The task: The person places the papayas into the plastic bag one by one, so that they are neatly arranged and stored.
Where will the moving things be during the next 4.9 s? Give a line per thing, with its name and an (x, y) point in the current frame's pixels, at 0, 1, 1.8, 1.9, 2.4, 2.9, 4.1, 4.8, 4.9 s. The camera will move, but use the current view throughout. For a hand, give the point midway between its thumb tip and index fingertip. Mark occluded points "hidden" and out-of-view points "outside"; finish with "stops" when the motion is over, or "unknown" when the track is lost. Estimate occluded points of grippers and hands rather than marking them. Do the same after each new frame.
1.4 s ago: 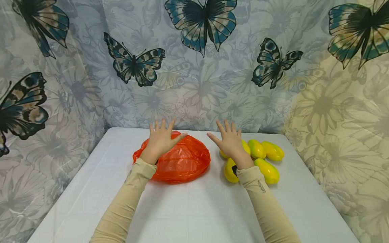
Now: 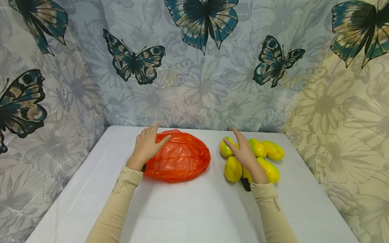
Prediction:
left hand: (169, 130) (156, 136) (149, 138) (148, 138) (146, 139) (146, 142) (142, 144) stops
right hand: (234, 133) (252, 142) (267, 147) unknown

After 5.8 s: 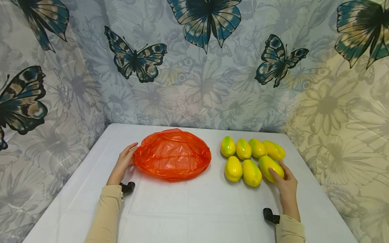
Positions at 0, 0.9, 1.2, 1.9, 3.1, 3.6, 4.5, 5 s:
yellow papaya: (270, 169) (272, 165) (271, 162) (266, 156) (251, 150) (245, 149) (238, 147) (232, 147)
right hand: (282, 164) (282, 160) (281, 157) (276, 151) (260, 147) (254, 145) (247, 143) (241, 143)

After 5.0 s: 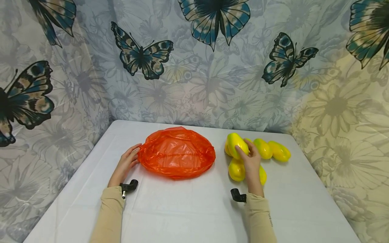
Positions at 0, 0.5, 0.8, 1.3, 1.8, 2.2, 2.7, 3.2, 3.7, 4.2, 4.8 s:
yellow papaya: (238, 146) (229, 145) (223, 144) (214, 143) (206, 143) (198, 143) (192, 143) (185, 143) (179, 144) (174, 146) (167, 148)
right hand: (246, 143) (237, 141) (232, 141) (222, 140) (214, 140) (206, 140) (198, 138) (192, 139) (186, 140) (180, 141) (173, 144)

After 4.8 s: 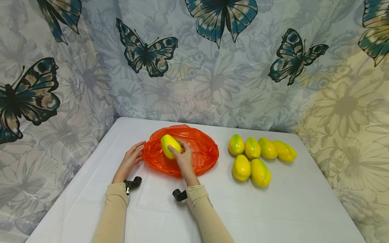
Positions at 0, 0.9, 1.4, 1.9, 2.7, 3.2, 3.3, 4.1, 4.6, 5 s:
yellow papaya: (171, 146) (164, 151) (163, 152) (157, 154) stops
right hand: (177, 142) (170, 146) (169, 148) (167, 149) (167, 152) (169, 151) (170, 150) (178, 146) (184, 145) (193, 144)

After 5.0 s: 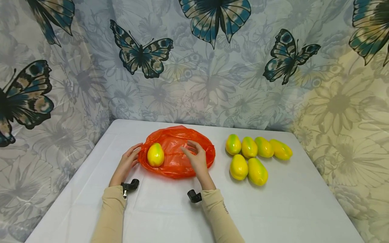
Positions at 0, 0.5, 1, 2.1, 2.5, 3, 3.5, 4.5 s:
right hand: (189, 144) (200, 143) (210, 143) (230, 144) (236, 144) (246, 145) (257, 146) (271, 157)

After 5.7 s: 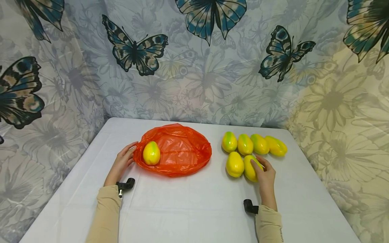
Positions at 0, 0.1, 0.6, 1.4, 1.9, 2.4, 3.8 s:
yellow papaya: (253, 168) (253, 168) (255, 166) (251, 159) (246, 153) (239, 149) (217, 146)
right hand: (261, 157) (261, 157) (263, 156) (260, 149) (255, 143) (246, 139) (222, 137)

